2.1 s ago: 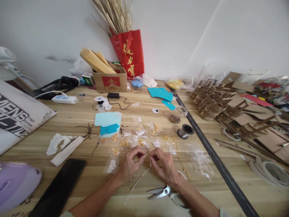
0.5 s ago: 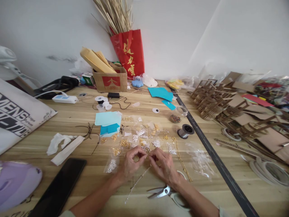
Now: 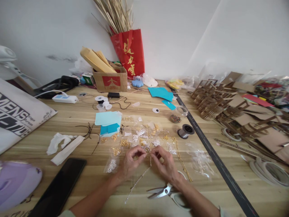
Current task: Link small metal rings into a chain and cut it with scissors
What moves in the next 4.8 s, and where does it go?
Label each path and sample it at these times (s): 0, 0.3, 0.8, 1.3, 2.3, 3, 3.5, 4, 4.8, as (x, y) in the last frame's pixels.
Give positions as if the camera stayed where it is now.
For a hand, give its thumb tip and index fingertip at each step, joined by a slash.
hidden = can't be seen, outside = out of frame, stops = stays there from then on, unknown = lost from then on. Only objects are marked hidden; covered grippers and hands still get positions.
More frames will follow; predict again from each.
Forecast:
right hand: (152, 154)/(151, 157) (151, 153)/(151, 157) (150, 153)/(150, 157) (149, 154)/(149, 158) (149, 154)/(150, 157) (149, 153)/(149, 157) (149, 154)/(150, 158) (148, 155)/(149, 158) (147, 159)/(149, 158)

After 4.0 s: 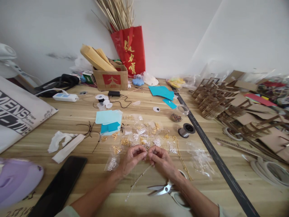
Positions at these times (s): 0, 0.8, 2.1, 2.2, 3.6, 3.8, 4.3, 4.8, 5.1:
left hand: (148, 154)/(146, 156) (148, 154)/(147, 156) (149, 157)/(151, 159) (149, 157)/(150, 160) (151, 156)/(149, 159) (151, 156)/(149, 160) (155, 157)/(151, 160) (156, 154)/(153, 159) (159, 151)/(156, 156)
right hand: (149, 153)/(149, 157) (147, 157)/(149, 157) (147, 159)/(152, 156) (147, 160)/(151, 156) (161, 161)/(159, 164) (160, 162)/(157, 165) (151, 164)/(150, 156) (152, 159)/(152, 156) (154, 155)/(154, 153)

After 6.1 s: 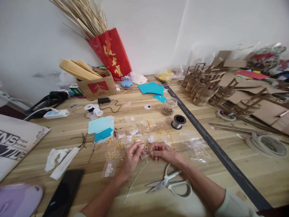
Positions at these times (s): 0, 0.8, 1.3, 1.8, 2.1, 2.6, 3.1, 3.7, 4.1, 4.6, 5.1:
left hand: (144, 147)/(146, 145) (146, 154)/(147, 154) (145, 153)/(147, 156) (145, 149)/(146, 150) (145, 149)/(146, 150) (146, 150)/(147, 149) (147, 151)/(147, 149) (148, 151)/(147, 148) (146, 150)/(147, 150) (146, 151)/(148, 152) (146, 154)/(152, 155)

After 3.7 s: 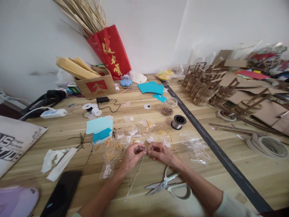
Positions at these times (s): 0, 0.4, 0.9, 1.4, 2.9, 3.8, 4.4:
thin beaded metal chain: (137, 172) (137, 172) (137, 172) (135, 177) (137, 173) stops
left hand: (148, 152)/(146, 149) (146, 152)/(146, 151) (145, 153)/(148, 154) (146, 155)/(152, 157) (145, 153)/(147, 153) stops

